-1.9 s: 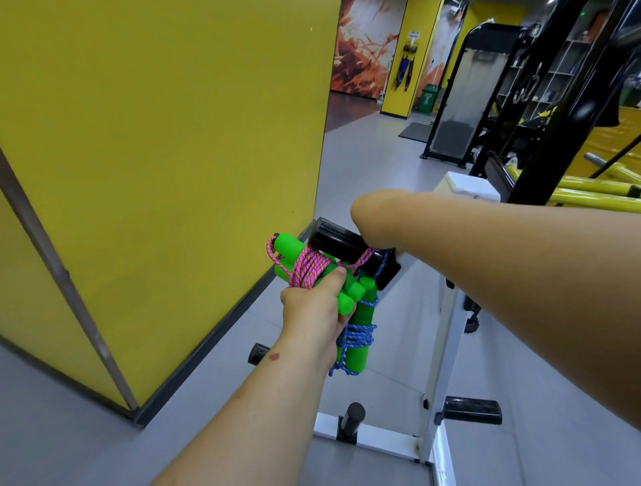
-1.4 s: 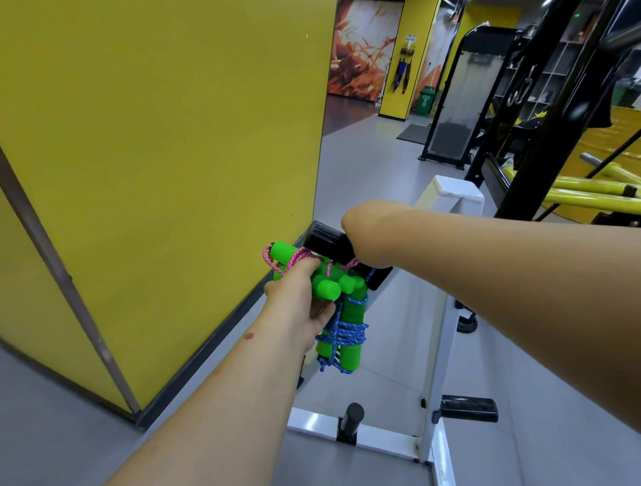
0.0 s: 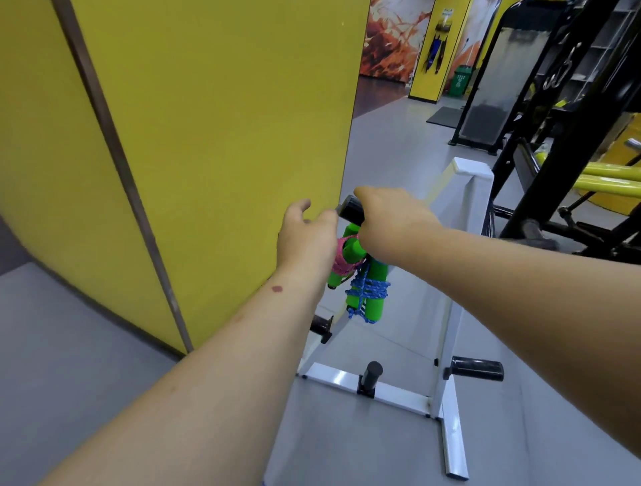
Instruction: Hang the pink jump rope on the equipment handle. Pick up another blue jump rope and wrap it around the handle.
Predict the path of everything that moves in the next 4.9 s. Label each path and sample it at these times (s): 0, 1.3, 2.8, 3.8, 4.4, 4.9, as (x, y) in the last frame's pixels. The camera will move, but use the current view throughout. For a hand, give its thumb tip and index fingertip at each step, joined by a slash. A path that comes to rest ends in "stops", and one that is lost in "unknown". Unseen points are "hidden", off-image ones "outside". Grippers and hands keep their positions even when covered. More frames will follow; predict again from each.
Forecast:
blue jump rope with green handles: hidden (200, 474) (185, 446) hidden hidden hidden
left hand: (325, 212)/(309, 200) (189, 470)/(182, 444) (168, 467)/(158, 463) unknown
right hand: (373, 223)/(367, 213) (219, 475)/(219, 433) (203, 437)/(198, 412) outside unknown

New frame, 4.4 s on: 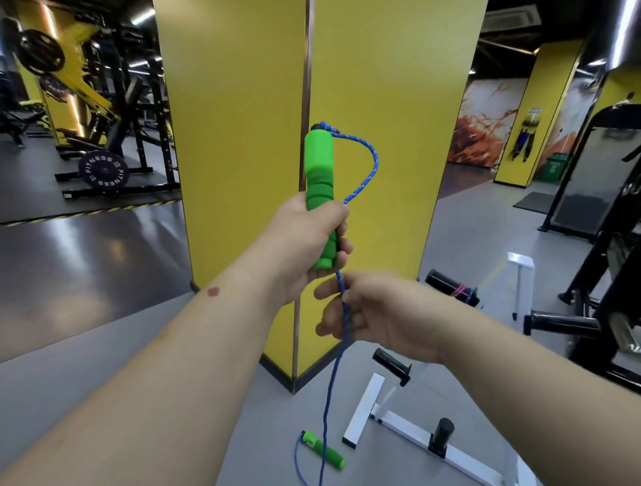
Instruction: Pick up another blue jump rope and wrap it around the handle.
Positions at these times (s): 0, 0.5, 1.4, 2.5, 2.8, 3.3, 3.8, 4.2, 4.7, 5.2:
blue jump rope with green handles: (320, 196) (333, 210) (311, 162) (343, 197) (304, 178) (343, 202) (346, 183) (340, 204) (351, 236) (314, 140)
left hand: (344, 211)/(336, 213) (366, 214)/(360, 225) (342, 164)/(337, 176) (381, 204)/(379, 207) (341, 179)/(345, 186) (388, 214)/(383, 217) (384, 186)/(382, 193) (384, 217)/(385, 221) (405, 236)/(385, 234) (349, 154)/(349, 157)
right hand: (351, 303)/(321, 301) (370, 173)/(355, 180) (369, 224)/(359, 248) (384, 166)/(364, 186) (370, 214)/(367, 238) (390, 178)/(376, 199) (410, 172)/(403, 175) (402, 192)/(392, 205) (414, 129)/(403, 131) (406, 169)/(392, 213)

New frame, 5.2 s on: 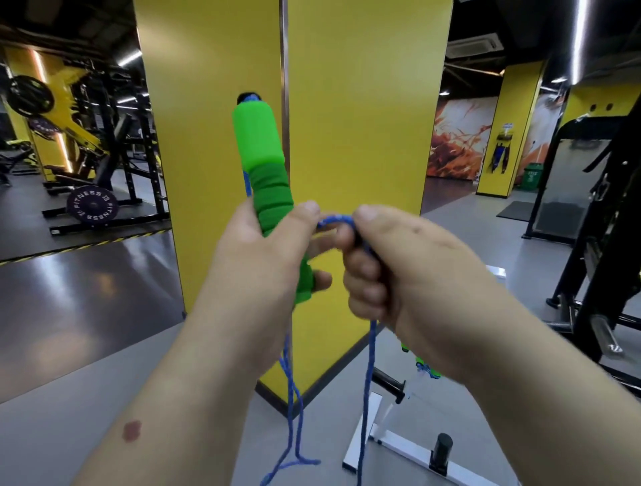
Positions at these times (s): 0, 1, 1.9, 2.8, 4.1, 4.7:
blue jump rope with green handles: (273, 200) (298, 255) (257, 165) (269, 206) (277, 213) (315, 263)
left hand: (310, 202)/(310, 205) (347, 252)/(337, 256) (311, 184)/(314, 192) (307, 201)/(315, 203) (303, 200)/(299, 202) (354, 325)/(333, 278)
right hand: (354, 214)/(343, 252) (329, 166)/(316, 178) (328, 215)/(320, 252) (347, 192)/(326, 218) (339, 212)/(334, 233) (332, 185)/(334, 169)

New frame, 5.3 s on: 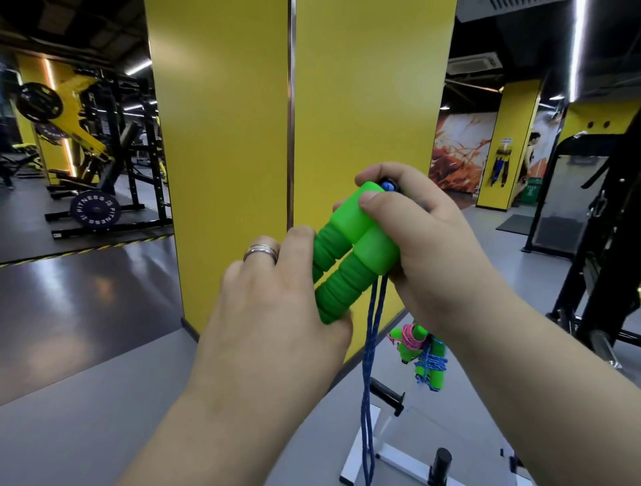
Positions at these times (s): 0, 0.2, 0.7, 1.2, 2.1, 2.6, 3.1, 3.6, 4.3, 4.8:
blue jump rope with green handles: (343, 261) (336, 251) (334, 291) (327, 231) (333, 242) (350, 296) (312, 237) (355, 271) (353, 294) (316, 225)
left hand: (345, 306)/(327, 242) (299, 290)/(310, 246) (271, 289)/(307, 266) (297, 286)/(316, 274) (297, 291)/(321, 259) (281, 305)/(320, 286) (268, 267)/(293, 245) (324, 304)/(352, 251) (312, 313)/(341, 262) (297, 252)/(286, 224)
right hand: (363, 200)/(352, 188) (385, 174)/(351, 210) (338, 279)/(355, 280) (350, 255)/(352, 291) (344, 271)/(351, 303) (350, 255)/(363, 247) (337, 296)/(362, 319) (360, 259)/(365, 259) (358, 247)/(367, 241) (326, 283)/(351, 308)

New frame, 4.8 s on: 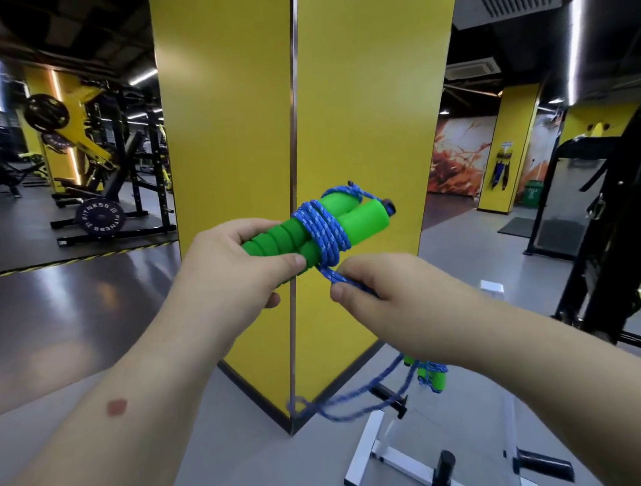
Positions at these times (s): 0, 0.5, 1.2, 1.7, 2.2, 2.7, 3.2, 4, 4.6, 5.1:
blue jump rope with green handles: (320, 233) (353, 275) (321, 318) (331, 346) (344, 313) (313, 310) (323, 317) (386, 330) (391, 343) (398, 340)
left hand: (303, 257)/(293, 231) (325, 327)/(331, 264) (311, 292)/(352, 269) (324, 311)/(354, 294) (356, 229)/(340, 231) (331, 242)/(317, 227) (327, 264)/(322, 254) (380, 299)/(380, 288) (390, 316)/(388, 306) (393, 318)/(391, 312)
right hand: (331, 285)/(354, 308) (365, 252)/(373, 272) (338, 264)/(342, 262) (350, 268)/(358, 280) (355, 216)/(359, 227) (393, 246)/(368, 251) (400, 271)/(381, 293) (414, 301)/(398, 293) (405, 320)/(397, 321) (409, 311)/(399, 308)

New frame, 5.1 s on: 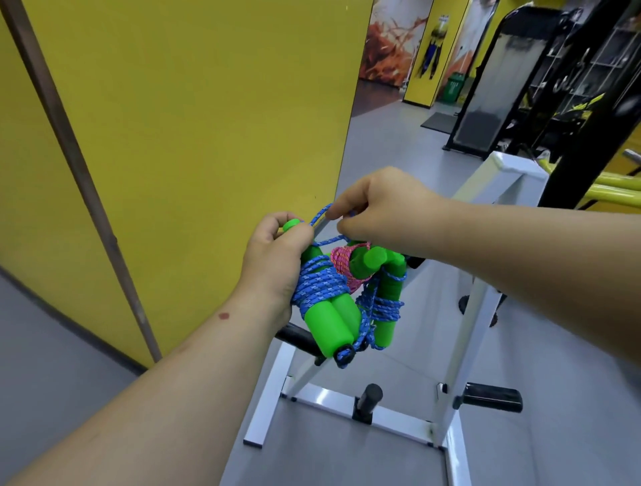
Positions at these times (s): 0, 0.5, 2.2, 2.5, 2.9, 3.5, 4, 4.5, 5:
blue jump rope with green handles: (319, 285) (338, 262) (348, 272) (350, 274) (348, 269) (337, 263) (335, 263) (339, 267) (339, 268)
left hand: (311, 238)/(307, 224) (341, 222)/(339, 220) (364, 232)/(361, 238) (371, 234)/(361, 242) (364, 238)/(363, 252) (337, 236)/(339, 245) (329, 240)/(327, 254) (334, 251)/(342, 234) (329, 251)/(342, 235)
right hand: (345, 221)/(324, 215) (366, 202)/(343, 202) (391, 205)/(391, 208) (402, 207)/(411, 219) (409, 227)/(400, 221) (416, 232)/(403, 225) (412, 229)/(392, 214) (417, 239)/(393, 223) (407, 252)/(397, 228)

